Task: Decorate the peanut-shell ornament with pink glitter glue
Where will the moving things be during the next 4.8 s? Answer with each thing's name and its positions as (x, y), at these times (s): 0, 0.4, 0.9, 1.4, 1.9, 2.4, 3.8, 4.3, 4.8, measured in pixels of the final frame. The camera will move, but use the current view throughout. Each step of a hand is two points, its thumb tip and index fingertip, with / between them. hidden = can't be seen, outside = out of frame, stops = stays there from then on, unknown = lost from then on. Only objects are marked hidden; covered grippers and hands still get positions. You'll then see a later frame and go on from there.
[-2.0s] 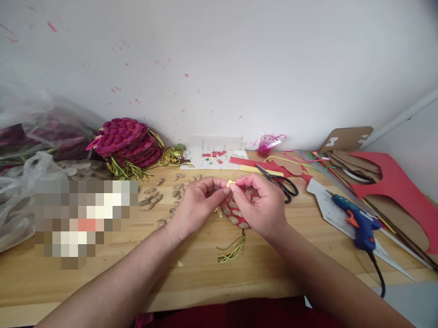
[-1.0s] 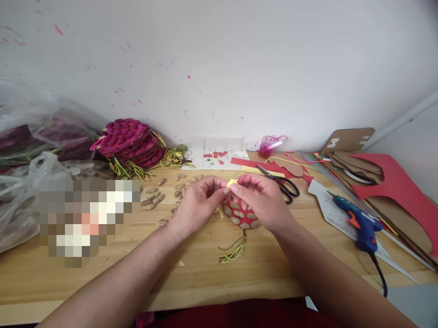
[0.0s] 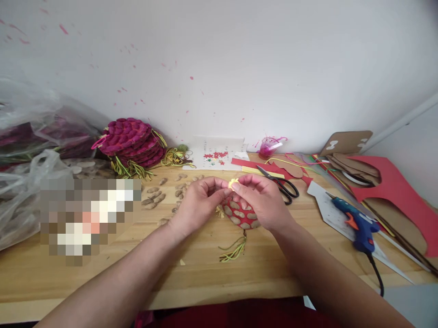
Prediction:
small yellow star sticker: (233, 182) (233, 182) (233, 180) (208, 158) (203, 157) stops
left hand: (236, 190)/(233, 192) (237, 188)/(232, 189) (230, 189)/(230, 189) (235, 204)/(233, 206) (234, 203)/(231, 205) (230, 199)/(228, 201) (221, 194)/(216, 192) (229, 201)/(228, 198) (124, 143)/(109, 143)
right hand: (230, 184)/(236, 187) (231, 182)/(236, 186) (231, 177)/(235, 182) (206, 160)/(211, 161) (201, 158)/(206, 158) (213, 150)/(215, 154) (245, 221)/(254, 190) (244, 220)/(256, 189) (245, 217)/(256, 189)

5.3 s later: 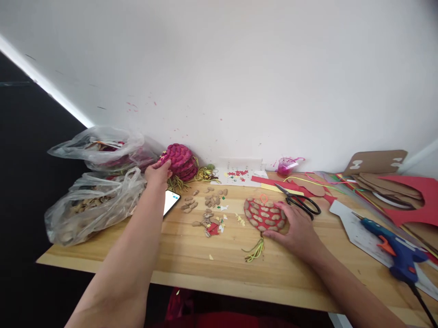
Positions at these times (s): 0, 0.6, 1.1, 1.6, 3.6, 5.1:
red peanut-shell ornament with tassel: (265, 215) (264, 220) (280, 225) hidden (261, 216) (256, 187)
magenta painted peanut-shell ornament: (175, 157) (244, 185) (258, 209) (258, 210) hidden (172, 158)
white glue applicator with pink tip: (292, 166) (292, 166) (292, 166) (292, 166) (292, 166) (300, 166)
left hand: (171, 161)/(163, 163) (233, 185)/(229, 183) (252, 211)/(247, 201) (253, 210)/(246, 201) unknown
right hand: (265, 231)/(274, 205) (263, 241)/(270, 207) (264, 238)/(271, 209) (281, 231)/(283, 213) (262, 233)/(266, 204) (293, 164)/(297, 162)

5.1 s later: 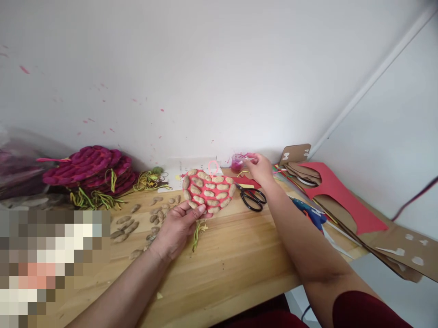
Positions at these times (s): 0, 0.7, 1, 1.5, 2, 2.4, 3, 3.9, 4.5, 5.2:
red peanut-shell ornament with tassel: (209, 191) (206, 180) (214, 175) (212, 176) (213, 174) (212, 173) (210, 174) (215, 178) stops
white glue applicator with pink tip: (249, 160) (239, 157) (241, 158) (240, 157) (238, 158) (242, 154) (246, 153) (221, 152) (219, 154) (218, 155)
left hand: (208, 206)/(205, 207) (207, 191)/(200, 192) (222, 186)/(213, 186) (221, 188)/(212, 188) (218, 185)/(212, 185) (216, 185)/(210, 186) (214, 184)/(210, 187) (217, 187)/(211, 189) stops
right hand: (243, 159)/(246, 157) (236, 155)/(238, 158) (237, 155)/(239, 159) (238, 154)/(238, 158) (235, 156)/(236, 158) (239, 151)/(238, 155) (245, 148)/(244, 155) (224, 143)/(223, 148) (220, 146)/(219, 151) (220, 147)/(219, 152)

